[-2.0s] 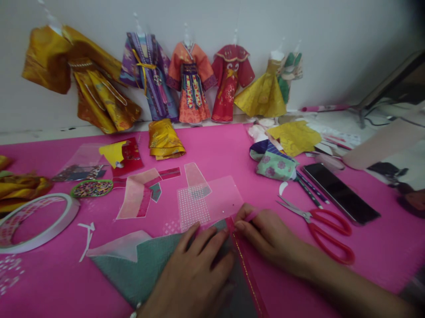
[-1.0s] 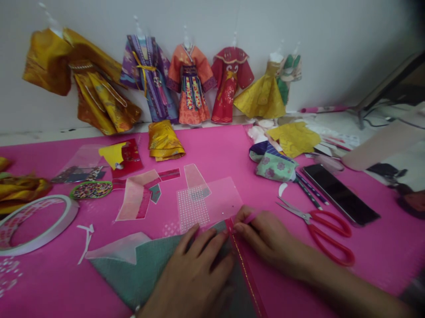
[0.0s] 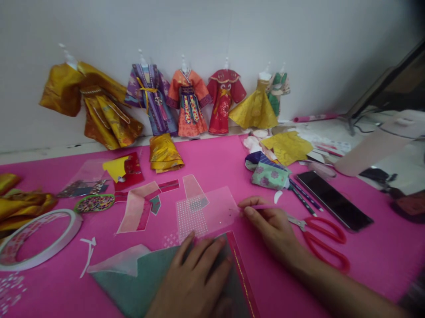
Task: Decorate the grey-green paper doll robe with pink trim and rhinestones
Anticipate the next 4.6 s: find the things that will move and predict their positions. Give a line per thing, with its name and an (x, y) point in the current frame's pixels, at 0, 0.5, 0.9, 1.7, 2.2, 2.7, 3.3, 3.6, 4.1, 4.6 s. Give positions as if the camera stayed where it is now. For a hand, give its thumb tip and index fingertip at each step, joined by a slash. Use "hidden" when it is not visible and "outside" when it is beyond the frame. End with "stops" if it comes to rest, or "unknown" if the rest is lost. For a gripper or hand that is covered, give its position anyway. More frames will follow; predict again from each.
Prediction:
pink rhinestone picker pen: (264, 207) (251, 236) (247, 242) (259, 212) (253, 225) (250, 234) (250, 234) (250, 234) (252, 232) (259, 222)
left hand: (222, 287)/(232, 260) (221, 291)/(227, 251) (220, 291)/(227, 252) (218, 287)/(227, 251) (221, 291)/(227, 249) (222, 296)/(229, 250) (223, 295)/(230, 249) (224, 297)/(230, 249) (223, 298)/(230, 250) (218, 277)/(228, 257)
right hand: (246, 207)/(242, 211) (238, 230)/(226, 224) (236, 239)/(223, 230) (241, 213)/(232, 220) (236, 221)/(228, 219) (236, 225)/(231, 228) (235, 226)/(231, 230) (234, 225)/(230, 229) (235, 223)/(232, 228) (239, 217)/(238, 221)

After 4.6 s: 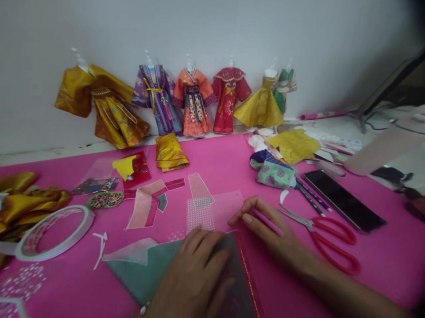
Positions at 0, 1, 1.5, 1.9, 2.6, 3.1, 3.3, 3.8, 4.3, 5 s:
pink rhinestone picker pen: (265, 220) (269, 272) (278, 254) (275, 244) (258, 247) (255, 247) (254, 247) (253, 248) (254, 239) (276, 219)
left hand: (224, 273)/(234, 254) (225, 248)/(234, 258) (226, 253)/(229, 259) (227, 254)/(231, 261) (231, 265)/(232, 285) (234, 266)/(236, 285) (232, 264)/(236, 280) (232, 270)/(237, 280) (234, 264)/(243, 274) (226, 255)/(236, 242)
right hand: (245, 215)/(244, 219) (255, 277)/(243, 286) (256, 248)/(254, 258) (258, 246)/(250, 250) (240, 270)/(237, 253) (235, 271)/(236, 256) (235, 270)/(236, 256) (235, 269)/(236, 258) (237, 255)/(236, 246) (257, 228)/(245, 226)

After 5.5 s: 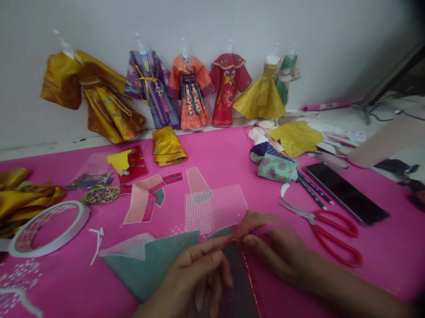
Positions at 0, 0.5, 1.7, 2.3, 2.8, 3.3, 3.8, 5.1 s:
pink rhinestone picker pen: (272, 226) (272, 228) (271, 229) (273, 233) (269, 244) (264, 255) (261, 215) (265, 214)
left hand: (226, 253)/(237, 241) (226, 254)/(235, 239) (225, 254)/(235, 240) (226, 253)/(237, 240) (224, 254)/(236, 245) (228, 253)/(240, 251) (230, 256)/(241, 240) (229, 269)/(232, 252)
right hand: (245, 237)/(239, 242) (245, 240)/(236, 243) (245, 240)/(237, 243) (248, 243)/(235, 246) (248, 238)/(231, 239) (237, 245)/(235, 251) (246, 209)/(242, 209) (248, 203)/(244, 201)

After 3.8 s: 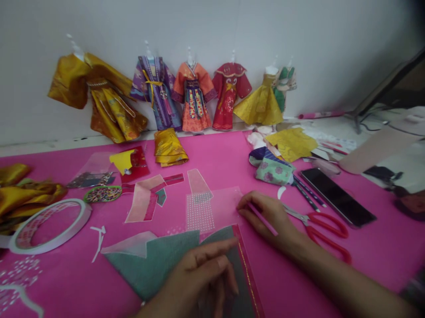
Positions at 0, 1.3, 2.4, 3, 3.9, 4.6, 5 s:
small clear bag of rhinestones with dark label: (99, 177) (99, 177) (99, 177) (99, 177) (99, 177) (98, 175) (86, 174)
left hand: (230, 253)/(240, 239) (229, 266)/(232, 250) (99, 177)/(94, 172) (78, 183)/(67, 182) (88, 181)/(79, 178) (80, 171)/(67, 173) (71, 166)/(61, 175)

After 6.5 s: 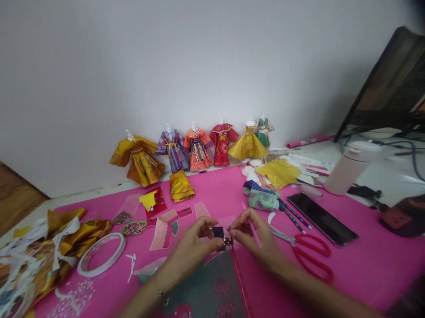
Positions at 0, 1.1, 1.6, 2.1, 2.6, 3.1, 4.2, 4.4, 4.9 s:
pink rhinestone picker pen: (253, 230) (254, 228) (255, 228) (255, 227) (244, 234) (242, 231) (251, 226) stops
small clear bag of rhinestones with dark label: (222, 237) (211, 227) (212, 227) (215, 227) (219, 228) (221, 229) (211, 225) (209, 221) (190, 213)
left hand: (223, 239)/(218, 227) (206, 230)/(205, 225) (207, 231)/(207, 221) (212, 232)/(214, 221) (212, 235)/(217, 223) (215, 236)/(221, 225) (210, 230)/(212, 223) (206, 226)/(204, 219) (192, 216)/(189, 213)
right hand: (231, 230)/(240, 228) (236, 226)/(240, 224) (238, 223)/(243, 222) (239, 221)/(242, 221) (234, 231)/(231, 227) (231, 230)/(231, 227) (234, 218)/(238, 218) stops

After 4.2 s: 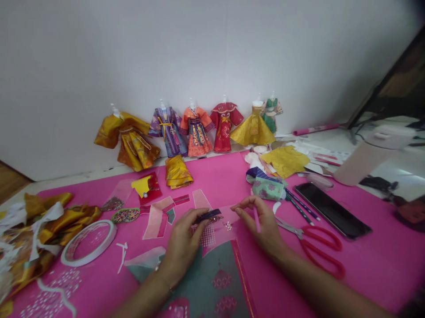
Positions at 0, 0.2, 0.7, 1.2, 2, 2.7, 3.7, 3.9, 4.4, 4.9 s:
pink rhinestone picker pen: (256, 217) (258, 217) (257, 220) (256, 220) (255, 218) (255, 218) (255, 204) (247, 208) (244, 208) (240, 212)
small clear bag of rhinestones with dark label: (211, 216) (208, 211) (188, 201) (151, 180) (113, 199) (116, 202) (124, 200) stops
left hand: (209, 221)/(211, 212) (204, 216)/(203, 208) (189, 206)/(185, 202) (147, 184)/(145, 183) (117, 201)/(108, 209) (118, 203)/(109, 209) (225, 271)/(228, 259) (226, 281)/(230, 259) (228, 289)/(235, 263) (228, 291)/(234, 265)
right hand: (237, 208)/(242, 208) (239, 207)/(243, 208) (239, 210)/(243, 211) (238, 211)/(242, 211) (238, 211)/(242, 211) (239, 211)/(243, 211) (246, 202)/(237, 210) (239, 210)/(233, 210) (237, 211)/(234, 215) (235, 214)/(233, 220)

